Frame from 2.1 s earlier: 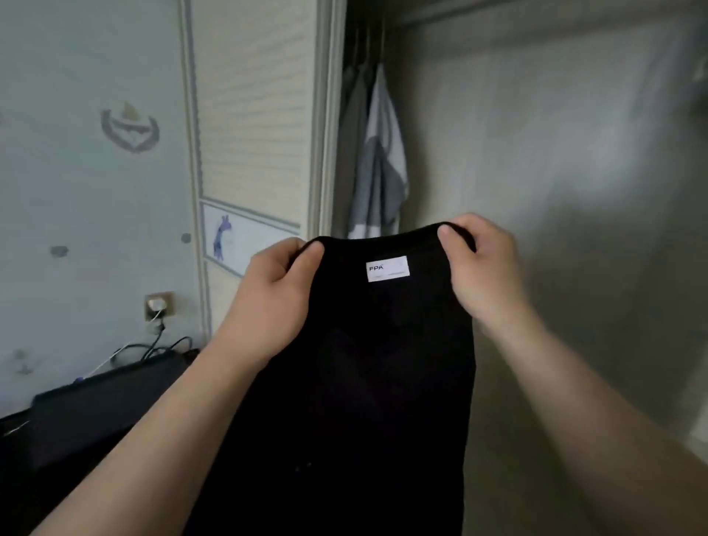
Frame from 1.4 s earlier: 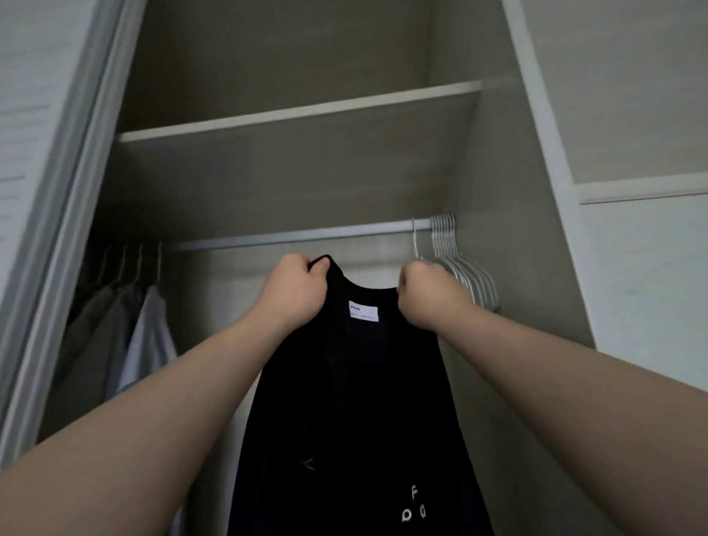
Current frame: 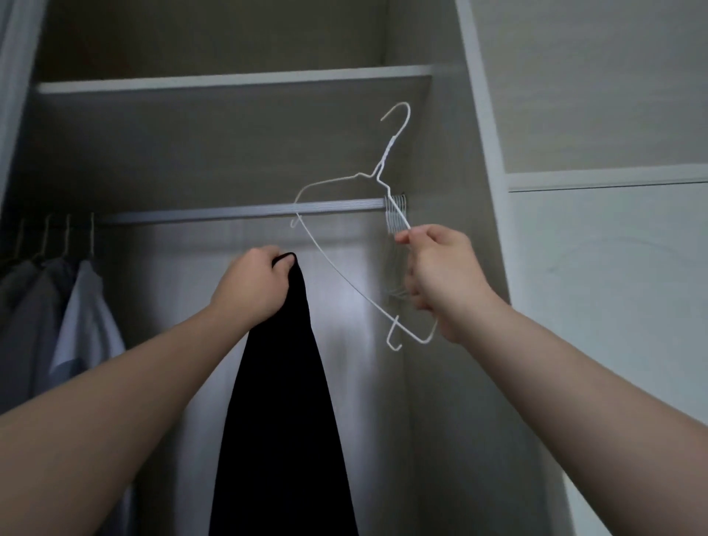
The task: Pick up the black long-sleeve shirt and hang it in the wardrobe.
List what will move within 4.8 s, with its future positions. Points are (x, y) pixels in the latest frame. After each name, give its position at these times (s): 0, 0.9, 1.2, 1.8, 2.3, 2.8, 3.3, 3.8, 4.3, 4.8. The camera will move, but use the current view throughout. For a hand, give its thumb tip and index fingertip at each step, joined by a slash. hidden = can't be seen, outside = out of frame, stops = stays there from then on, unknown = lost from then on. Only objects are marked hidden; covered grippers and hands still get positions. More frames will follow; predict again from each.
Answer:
left hand: (288, 254)/(275, 279) outside unknown

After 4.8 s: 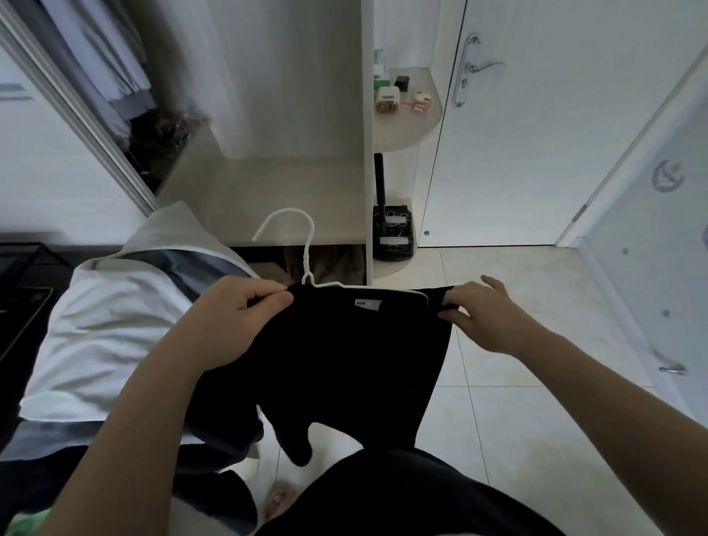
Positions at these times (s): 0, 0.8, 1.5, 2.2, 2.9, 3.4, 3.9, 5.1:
black long-sleeve shirt: (343, 365) (383, 351) (380, 361) (370, 370) (350, 336) (346, 318) (316, 209) outside
white wire hanger: (315, 287) (418, 280) (426, 280) (382, 269) (335, 247) (346, 195) outside outside
left hand: (290, 293)/(294, 309) (268, 274)/(277, 274) (245, 288)/(255, 277) (276, 278)/(288, 275) (230, 276)/(239, 265) (236, 222)/(251, 216) (190, 50)/(204, 58) outside
right hand: (442, 308)/(441, 314) (421, 261)/(415, 285) (427, 274)/(417, 291) (421, 294)/(414, 291) (474, 247)/(486, 271) (452, 234)/(448, 244) (339, 56)/(342, 68) outside

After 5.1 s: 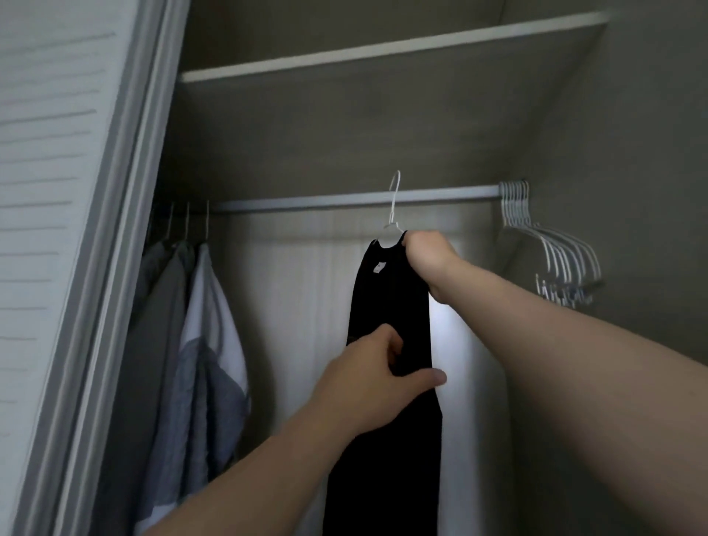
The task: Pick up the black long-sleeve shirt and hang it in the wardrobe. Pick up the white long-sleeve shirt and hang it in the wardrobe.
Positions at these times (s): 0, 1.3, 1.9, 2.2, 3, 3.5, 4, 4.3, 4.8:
black long-sleeve shirt: (389, 387) (335, 404) (218, 406) (205, 409) outside hidden hidden hidden hidden
white wire hanger: (392, 227) (348, 244) (250, 243) (228, 243) (211, 243) hidden hidden hidden hidden
left hand: (446, 375)/(402, 361) (279, 367)/(274, 359) (200, 359)/(197, 353) (185, 362)/(186, 357) unknown
right hand: (408, 240)/(407, 245) (328, 272)/(335, 272) (239, 279)/(241, 266) (214, 278)/(217, 264) outside unknown

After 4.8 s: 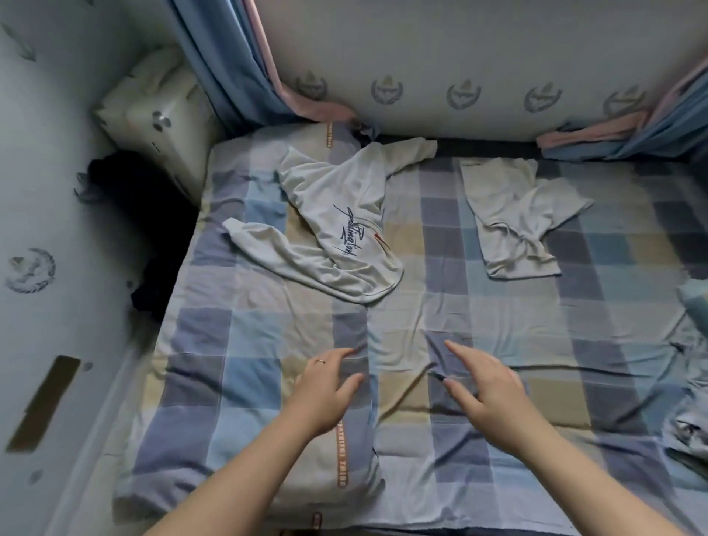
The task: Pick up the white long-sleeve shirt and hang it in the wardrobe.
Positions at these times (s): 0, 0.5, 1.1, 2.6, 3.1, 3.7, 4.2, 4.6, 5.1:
white long-sleeve shirt: (337, 221) (337, 221) (341, 249) (345, 337) (355, 315) (349, 363) (414, 395) (515, 457) (514, 428)
left hand: (359, 373)/(352, 348) (334, 310)/(330, 287) (329, 302)/(333, 287) (313, 304)/(292, 291) (308, 289)/(295, 288) (339, 359)/(338, 353) (435, 384)/(409, 329) (577, 394)/(579, 378) outside
right hand: (447, 379)/(447, 340) (363, 310)/(371, 283) (357, 304)/(354, 292) (333, 305)/(335, 282) (305, 269)/(311, 242) (365, 323)/(353, 315) (483, 372)/(463, 361) (601, 404)/(592, 403) outside

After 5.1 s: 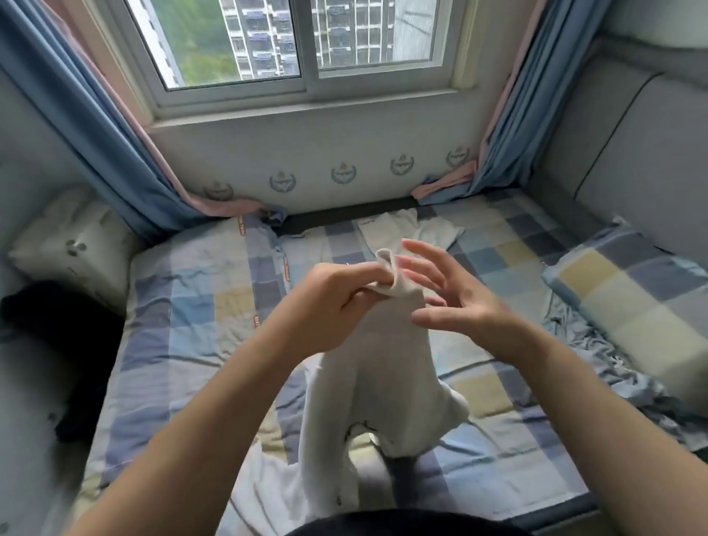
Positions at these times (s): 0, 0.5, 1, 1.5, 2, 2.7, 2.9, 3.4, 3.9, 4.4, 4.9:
white long-sleeve shirt: (371, 392) (349, 390) (335, 362) (356, 287) (434, 316) (377, 401) (374, 410) (383, 386) (415, 369) (407, 367) (377, 411)
left hand: (378, 286)/(389, 289) (367, 322)/(359, 306) (341, 239)/(335, 238) (306, 163)/(308, 147) (427, 323)/(433, 315) (390, 300)/(396, 305) (376, 302)/(381, 299) (353, 284)/(354, 270) (394, 403)/(378, 372) (327, 322)/(341, 320) (371, 345)/(386, 344)
right hand: (409, 318)/(397, 255) (370, 276)/(394, 275) (404, 319)/(406, 307) (433, 153)/(420, 156) (467, 87)/(437, 101) (387, 409)/(391, 384) (410, 382)/(410, 395) (410, 356)/(406, 365) (467, 289)/(443, 292) (479, 356)/(456, 365) (421, 348)/(403, 300)

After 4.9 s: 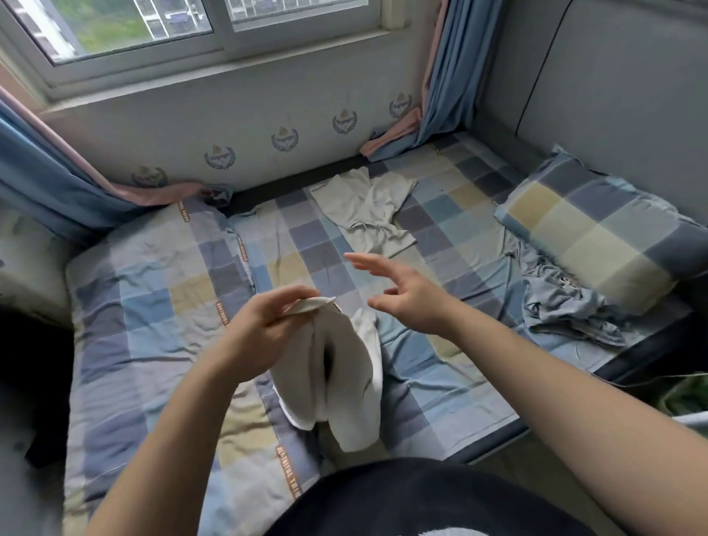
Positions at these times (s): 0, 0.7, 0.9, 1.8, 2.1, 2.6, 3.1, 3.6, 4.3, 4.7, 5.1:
white long-sleeve shirt: (330, 370) (323, 407) (287, 427) outside hidden hidden hidden hidden hidden hidden hidden
left hand: (316, 307)/(329, 303) (280, 393)/(267, 399) (208, 430)/(206, 434) (263, 457)/(257, 494) outside unknown
right hand: (370, 302)/(345, 257) (346, 374)/(354, 372) (345, 390)/(344, 382) outside unknown

